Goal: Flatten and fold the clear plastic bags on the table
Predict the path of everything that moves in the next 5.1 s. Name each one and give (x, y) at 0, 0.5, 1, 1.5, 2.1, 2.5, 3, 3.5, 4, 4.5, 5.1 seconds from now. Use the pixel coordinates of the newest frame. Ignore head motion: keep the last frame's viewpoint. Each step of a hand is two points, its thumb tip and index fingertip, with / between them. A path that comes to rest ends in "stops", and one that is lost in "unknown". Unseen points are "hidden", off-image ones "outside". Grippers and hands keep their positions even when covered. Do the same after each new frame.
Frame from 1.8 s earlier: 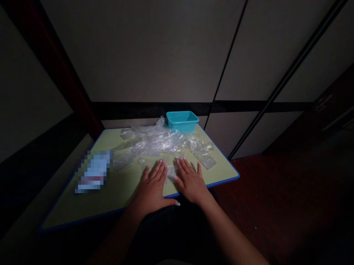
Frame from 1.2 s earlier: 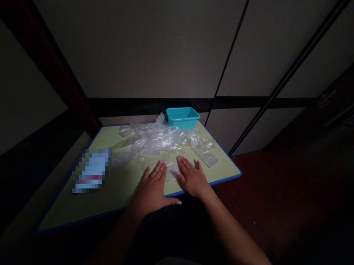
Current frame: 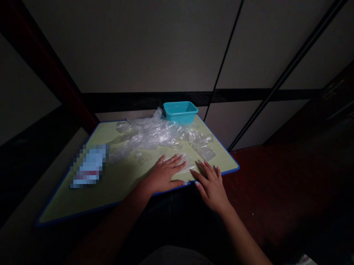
folded clear plastic bag: (183, 166) (182, 167) (183, 167) (176, 166) stops
left hand: (185, 184)/(188, 164) (183, 185)/(189, 167) (183, 183)/(186, 164) (167, 186)/(166, 162) (167, 204)/(166, 166) (167, 201)/(166, 166) stops
right hand: (196, 182)/(191, 172) (198, 182)/(193, 171) (193, 180)/(190, 162) (170, 180)/(169, 161) (156, 169)/(160, 158) (174, 168)/(180, 155) (162, 173)/(164, 159) (180, 169)/(183, 155) (162, 175)/(161, 160) (173, 167)/(175, 154) (172, 168)/(176, 154)

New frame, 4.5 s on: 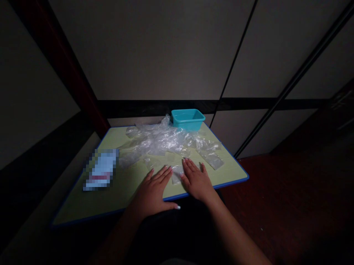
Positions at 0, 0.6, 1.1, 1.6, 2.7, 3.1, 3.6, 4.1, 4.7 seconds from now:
folded clear plastic bag: (184, 174) (183, 174) (182, 174) (187, 172) (193, 145) (190, 133) (187, 129) (188, 107) (188, 110)
left hand: (176, 208)/(175, 172) (176, 207)/(175, 171) (171, 202)/(172, 187) (173, 179)/(177, 172) (188, 138)/(188, 137) (185, 122)/(186, 121) (182, 121)/(180, 120) (176, 111)/(175, 113) (178, 118)/(177, 118)
right hand: (181, 174)/(183, 160) (181, 174)/(184, 161) (192, 168)/(190, 156) (195, 181)/(190, 170) (205, 144)/(197, 137) (200, 128)/(197, 131) (196, 124)/(199, 128) (193, 100)/(193, 103) (192, 104)/(195, 106)

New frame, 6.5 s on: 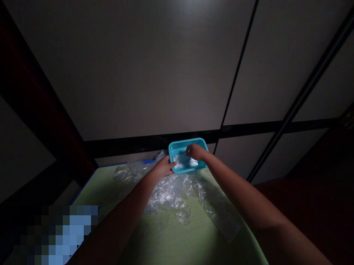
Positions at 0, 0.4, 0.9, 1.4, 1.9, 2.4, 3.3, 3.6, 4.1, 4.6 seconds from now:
crinkled clear plastic bag: hidden hidden hidden hidden (137, 208) (137, 208) (133, 221) (138, 218) (137, 236) (154, 262)
left hand: (179, 162)/(176, 159) (180, 160)/(177, 158) (177, 152)/(176, 152) (170, 157)/(167, 156) (139, 238)/(141, 235) (135, 243)/(130, 230) (112, 258)/(113, 229) (57, 253)/(91, 230) (105, 234)/(120, 230) (119, 260)/(117, 242)
right hand: (184, 154)/(185, 152) (178, 159)/(179, 159) (194, 139)/(192, 144) (209, 158)/(205, 162) (171, 217)/(169, 215) (172, 220)/(170, 218) (138, 256)/(139, 249) (156, 232)/(161, 218) (164, 226)/(165, 220) (189, 264)/(189, 234)

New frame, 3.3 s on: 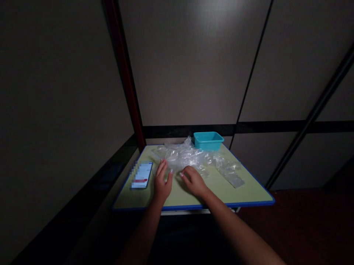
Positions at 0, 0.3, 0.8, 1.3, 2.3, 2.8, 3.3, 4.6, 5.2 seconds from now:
crinkled clear plastic bag: (175, 166) (178, 166) (177, 175) (187, 187) (187, 187) (187, 187) (188, 185) (189, 183) (190, 182)
left hand: (171, 171)/(169, 162) (150, 162)/(162, 157) (164, 165)/(172, 164) (174, 172)/(171, 168) (205, 213)/(199, 183) (205, 212)/(198, 182) (210, 212)/(205, 187) (181, 208)/(178, 189) (189, 213)/(189, 203)
right hand: (181, 176)/(181, 176) (191, 167)/(192, 166) (195, 164)/(195, 165) (208, 184)/(209, 176) (191, 169)/(188, 166) (193, 165)/(190, 158) (199, 175)/(201, 175) (202, 210)/(201, 189) (205, 210)/(202, 190)

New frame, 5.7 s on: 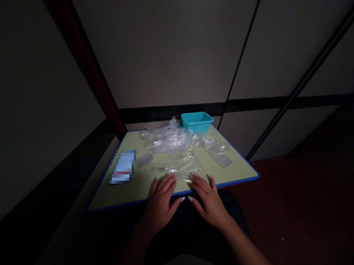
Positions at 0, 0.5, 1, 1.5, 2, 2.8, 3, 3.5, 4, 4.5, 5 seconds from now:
left hand: (178, 197)/(179, 181) (171, 180)/(168, 172) (185, 178)/(180, 173) (184, 181)/(178, 181) (176, 190)/(173, 185) (178, 199)/(176, 174) (172, 192)/(174, 176) (173, 211)/(167, 175) (184, 205)/(176, 167) (184, 204)/(177, 169) (176, 195)/(173, 166)
right hand: (193, 197)/(187, 185) (193, 196)/(187, 180) (192, 197)/(187, 181) (192, 197)/(187, 182) (193, 196)/(188, 181) (189, 193)/(188, 173) (183, 191)/(183, 172) (187, 193)/(186, 174) (172, 179)/(173, 166) (191, 175)/(194, 162) (199, 191)/(194, 173)

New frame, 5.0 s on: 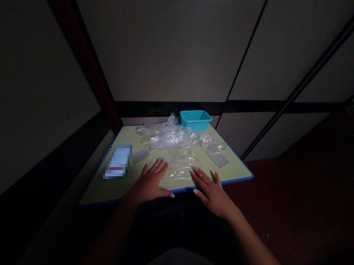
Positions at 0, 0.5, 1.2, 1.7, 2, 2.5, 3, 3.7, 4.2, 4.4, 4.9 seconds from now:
crinkled clear plastic bag: (180, 167) (176, 170) (170, 171) (165, 175) (168, 172) (172, 173) (168, 174) (168, 175) (170, 176) stops
left hand: (171, 192)/(169, 163) (177, 198)/(176, 171) (173, 187)/(170, 165) (161, 181)/(153, 168) (168, 179)/(164, 163) unknown
right hand: (195, 189)/(191, 171) (177, 167)/(169, 159) (175, 179)/(170, 162) unknown

